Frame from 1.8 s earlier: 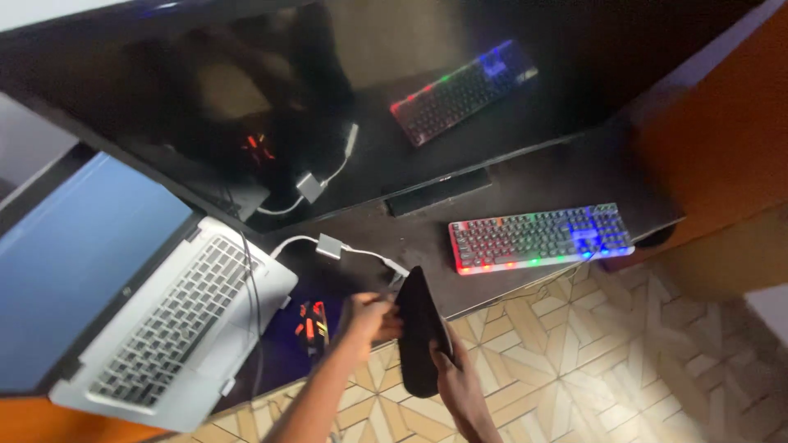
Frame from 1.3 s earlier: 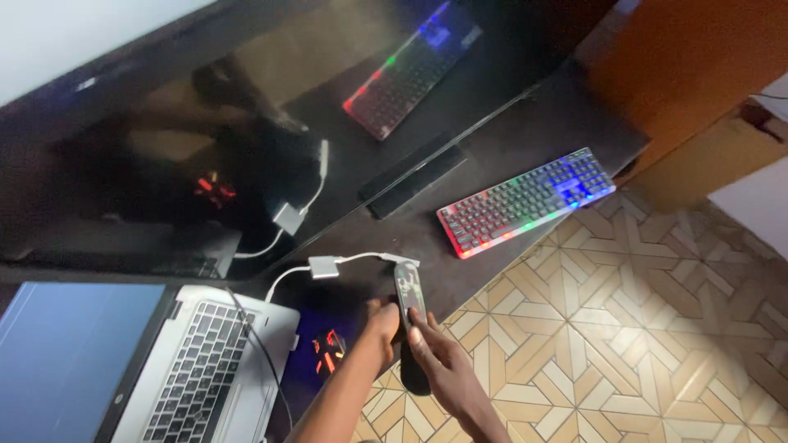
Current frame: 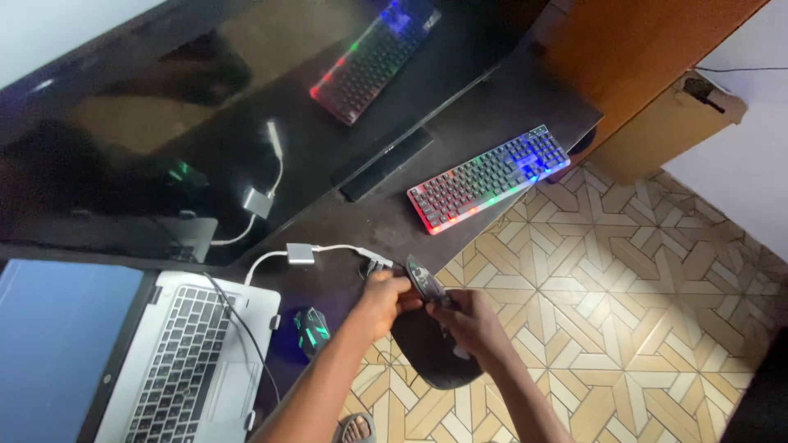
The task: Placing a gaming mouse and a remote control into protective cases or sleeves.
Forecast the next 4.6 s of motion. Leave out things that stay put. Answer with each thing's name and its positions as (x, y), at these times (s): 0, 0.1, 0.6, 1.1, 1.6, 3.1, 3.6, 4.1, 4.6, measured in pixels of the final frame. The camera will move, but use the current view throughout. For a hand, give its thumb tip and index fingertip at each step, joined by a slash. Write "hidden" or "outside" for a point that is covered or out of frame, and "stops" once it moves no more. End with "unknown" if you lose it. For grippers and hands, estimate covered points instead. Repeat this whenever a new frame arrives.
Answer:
black fabric pouch with camouflage back: (433, 332) (427, 333) (460, 314) (447, 329) (458, 327) (447, 325) (481, 332) (467, 339) (462, 343)
left hand: (413, 279)/(416, 275) (399, 260)/(403, 261) (419, 256)/(426, 247) (415, 245)/(413, 253) (434, 252)/(429, 256) (397, 231)/(407, 241) (436, 294)/(447, 280) (408, 270)/(421, 265) (399, 233)/(405, 247)
right hand: (427, 308)/(432, 316) (427, 313)/(436, 322) (454, 296)/(462, 303) (444, 313)/(450, 316) (451, 315)/(455, 312) (450, 323)/(456, 322) (466, 317)/(468, 312) (462, 339)/(465, 334) (454, 333)/(459, 325)

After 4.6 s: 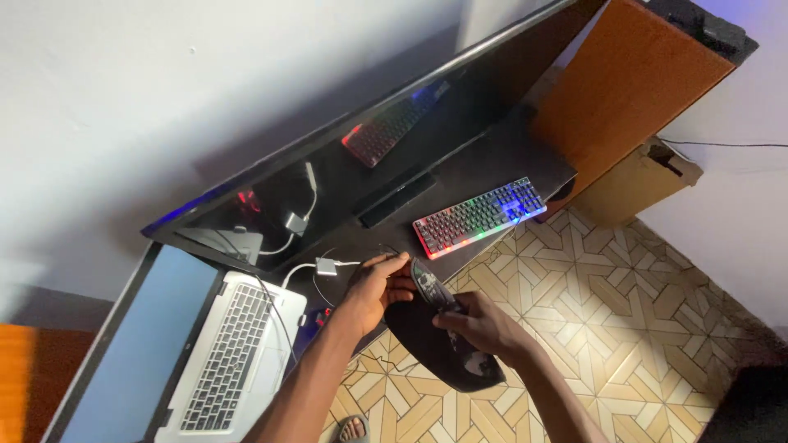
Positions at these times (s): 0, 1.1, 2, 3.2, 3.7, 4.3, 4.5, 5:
black fabric pouch with camouflage back: (443, 332) (436, 280) (479, 350) (509, 420) (536, 357) (529, 328) (523, 329) (544, 345)
wired LED gaming mouse: (324, 317) hidden (389, 392) (388, 422) (518, 442) (386, 352) (436, 393) (398, 390)
left hand: (406, 257)/(409, 266) (439, 304)/(449, 296) (448, 268)/(459, 276) (456, 262)/(473, 276) (487, 312)/(495, 300) (467, 344)/(472, 326) (453, 344)/(459, 330) (506, 394)/(496, 402)
right hand: (438, 324)/(442, 321) (451, 295)/(445, 320) (474, 333)/(486, 340) (514, 403)/(514, 395) (528, 352)/(533, 359) (541, 315)/(529, 313) (544, 320)/(527, 319) (560, 343)/(541, 348)

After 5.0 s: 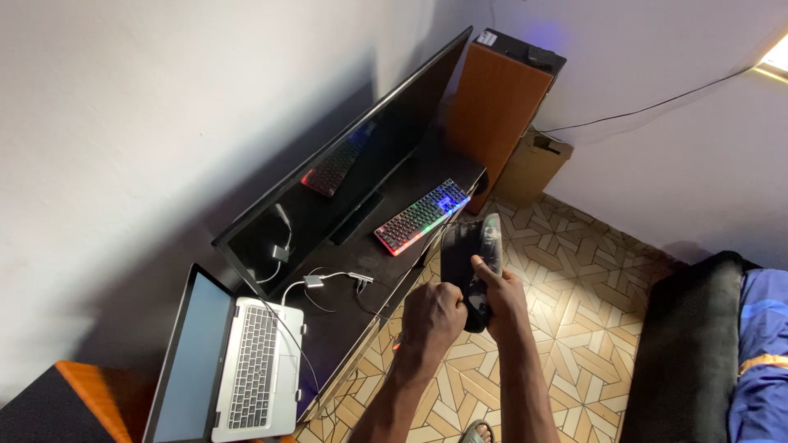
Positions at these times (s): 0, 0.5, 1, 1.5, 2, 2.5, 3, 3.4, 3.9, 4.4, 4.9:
black fabric pouch with camouflage back: (472, 266) (464, 260) (455, 279) (455, 287) (476, 277) (467, 264) (464, 240) (479, 248) (458, 281) (426, 267) (427, 246)
wired LED gaming mouse: (398, 343) (446, 344) (431, 362) (482, 351) (515, 325) (485, 330) (498, 321) (478, 307) (436, 295) (419, 296) (421, 298)
left hand: (457, 299)/(453, 305) (456, 274)/(464, 273) (445, 254)/(443, 257) (408, 225)/(411, 227) (452, 238)/(456, 236) (434, 250)/(435, 251) (499, 303)/(483, 313) (472, 269)/(481, 281) (405, 256)/(435, 256) (419, 252)/(418, 253) (430, 245)/(432, 270)
right hand: (477, 260)/(472, 270) (473, 255)/(465, 266) (459, 267)/(453, 278) (456, 273)/(461, 282) (475, 266)/(482, 276) (472, 255)/(474, 268) (475, 230)/(463, 232) (489, 231)/(473, 238) (461, 260)/(446, 256) (427, 246)/(423, 256) (438, 232)/(427, 244)

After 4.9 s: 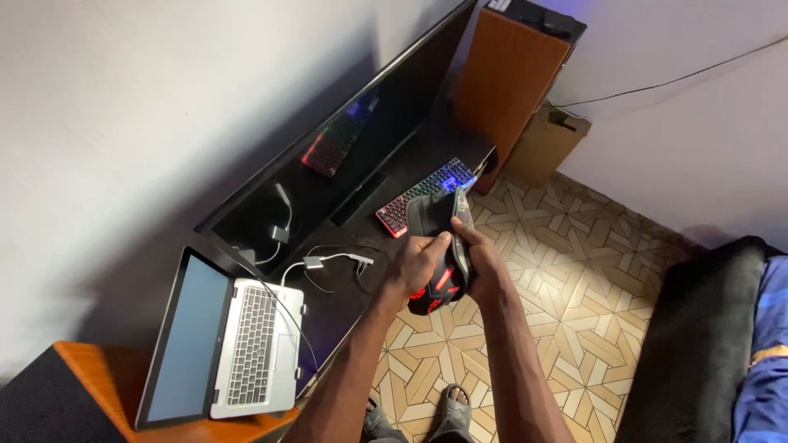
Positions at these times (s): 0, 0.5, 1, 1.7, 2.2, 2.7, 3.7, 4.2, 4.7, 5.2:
black fabric pouch with camouflage back: (443, 234) (451, 229) (490, 247) (453, 237) (464, 255) (494, 256) (443, 226) (450, 244) (478, 239) (483, 249)
wired LED gaming mouse: (436, 288) (436, 279) (428, 245) (447, 268) (445, 260) (442, 251) (442, 248) (440, 246) (457, 246) (478, 257)
left hand: (447, 234)/(448, 259) (444, 239)/(459, 251) (412, 208)/(444, 215) (445, 236)/(466, 239) (454, 245)/(454, 246) (416, 233)/(442, 229) (417, 211)/(450, 220) (426, 215)/(431, 217) (426, 216)/(456, 206) (443, 232)/(465, 218)
right hand: (456, 220)/(444, 232) (461, 221)/(452, 229) (502, 225)/(496, 230) (440, 245)/(452, 202) (462, 269)/(453, 234) (500, 263)/(483, 233) (439, 221)/(435, 207) (442, 229)/(439, 215) (484, 221)/(477, 208) (478, 253)/(470, 224)

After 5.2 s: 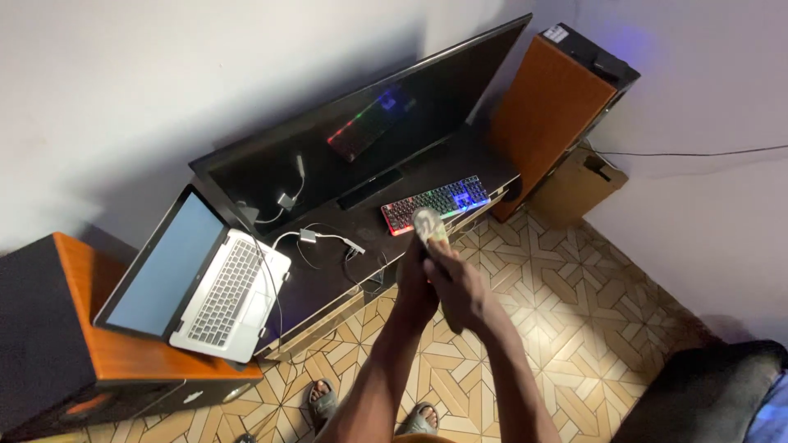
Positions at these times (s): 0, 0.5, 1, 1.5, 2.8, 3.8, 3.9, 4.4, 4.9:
black fabric pouch with camouflage back: (438, 261) (452, 263) (473, 255) (431, 240) (473, 232) (432, 246) (430, 238) (421, 226) (397, 228)
wired LED gaming mouse: (431, 268) (448, 285) (431, 251) (427, 260) (422, 222) (406, 230) (406, 232) (373, 199) (369, 201)
left hand: (409, 236)/(435, 229) (456, 251)/(451, 246) (418, 211)/(439, 229) (418, 225)/(437, 227) (417, 189)/(425, 197) (394, 199)/(386, 205) (396, 198)/(389, 202) (360, 165)/(368, 174) (342, 159)/(361, 171)
right hand: (432, 263)/(433, 234) (446, 261)/(440, 239) (489, 238)/(470, 236) (424, 235)/(429, 215) (501, 241)/(491, 233) (434, 250)/(427, 258) (428, 245)/(419, 256) (432, 226)/(421, 233) (394, 231)/(381, 237)

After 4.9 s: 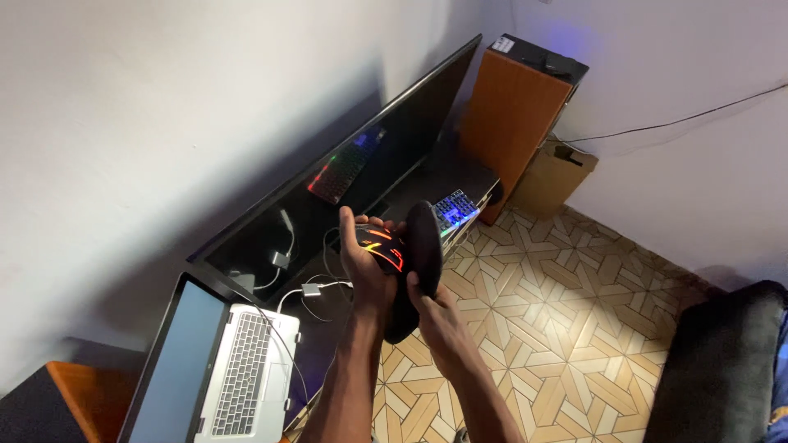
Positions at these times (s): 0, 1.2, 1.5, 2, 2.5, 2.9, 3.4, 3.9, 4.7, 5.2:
black fabric pouch with camouflage back: (416, 268) (474, 272) (465, 263) (418, 265) (430, 299) (400, 255) (389, 241) (424, 245) (497, 270) (481, 256)
wired LED gaming mouse: (380, 247) (436, 280) (439, 274) (416, 262) (395, 252) hidden hidden hidden (459, 267) (454, 262)
left hand: (344, 211)/(365, 218) (424, 235)/(436, 250) (429, 238)/(440, 252) (415, 235)/(405, 241) (366, 219)/(393, 222) (374, 230)/(407, 227) (384, 244)/(394, 229) (434, 236)/(439, 225) (434, 229)/(459, 234) (436, 225)/(453, 235)
right hand: (415, 273)/(400, 280) (476, 252)/(463, 279) (468, 258)/(450, 275) (434, 293)/(418, 264) (428, 278)/(430, 307) (389, 283)/(408, 249) (387, 271)/(395, 238) (431, 273)/(427, 238) (491, 260)/(477, 250) (475, 241)/(462, 225)

